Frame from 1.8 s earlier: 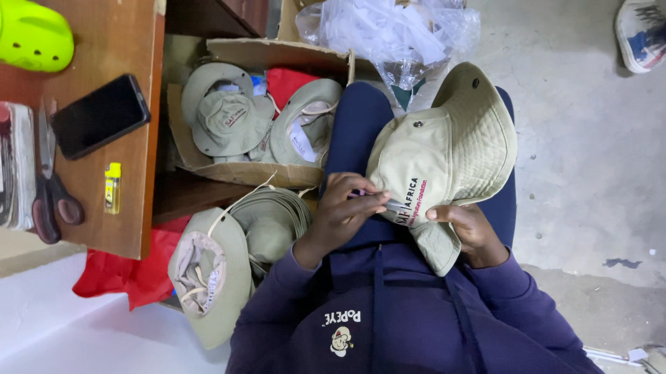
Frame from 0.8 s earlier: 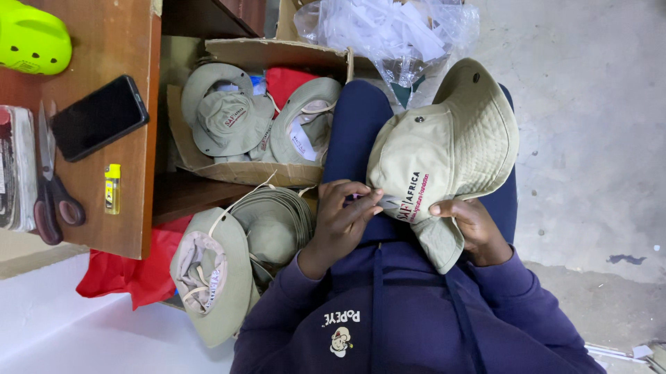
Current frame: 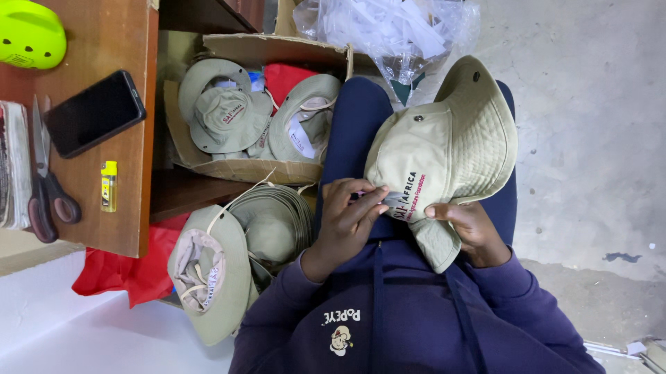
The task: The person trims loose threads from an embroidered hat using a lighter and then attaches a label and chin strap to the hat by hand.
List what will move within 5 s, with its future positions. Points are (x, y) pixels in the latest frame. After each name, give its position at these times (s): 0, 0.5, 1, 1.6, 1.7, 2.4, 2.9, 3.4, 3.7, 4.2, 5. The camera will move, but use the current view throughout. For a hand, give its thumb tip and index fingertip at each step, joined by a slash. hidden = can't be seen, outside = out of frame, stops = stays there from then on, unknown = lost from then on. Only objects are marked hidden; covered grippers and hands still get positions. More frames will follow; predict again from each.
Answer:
pink thread snips: (373, 196) (385, 201) (374, 198) (381, 199) (378, 196) (380, 196) (380, 196) (379, 194) (381, 194) (379, 189) (375, 193)

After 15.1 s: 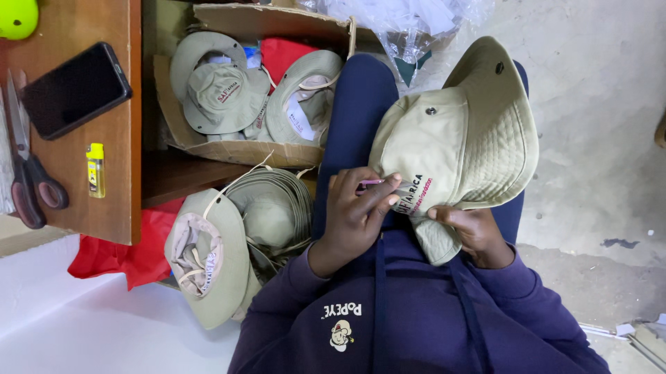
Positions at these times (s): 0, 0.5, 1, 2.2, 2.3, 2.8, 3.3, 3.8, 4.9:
right hand: (429, 215)/(433, 183) (426, 216)/(429, 185) (428, 216)/(433, 184) (426, 216)/(431, 185) (426, 216)/(430, 185) (425, 216)/(430, 185) (427, 217)/(431, 188) (424, 218)/(428, 187) (431, 193)/(436, 166)

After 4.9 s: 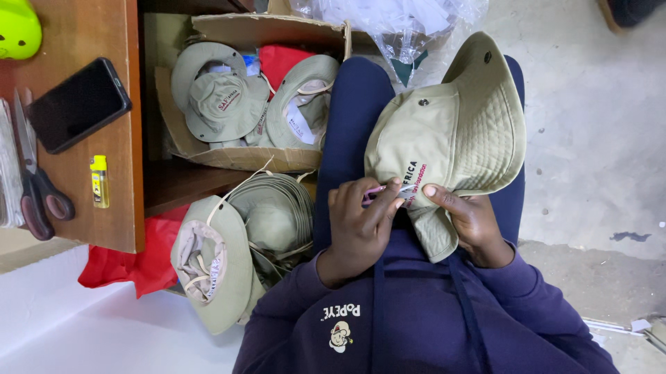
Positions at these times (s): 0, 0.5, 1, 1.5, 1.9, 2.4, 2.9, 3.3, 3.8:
left hand: (400, 201)/(401, 182) (398, 196)/(402, 180) (396, 192)/(399, 178) (397, 188)/(400, 175) (399, 196)/(399, 179) stops
right hand: (428, 191)/(432, 165) (425, 191)/(430, 165) (425, 193)/(430, 167) (423, 190)/(428, 164) (454, 172)/(450, 154) (454, 159)/(449, 146) (456, 159)/(449, 149) (460, 161)/(455, 153) (459, 163)/(455, 155)

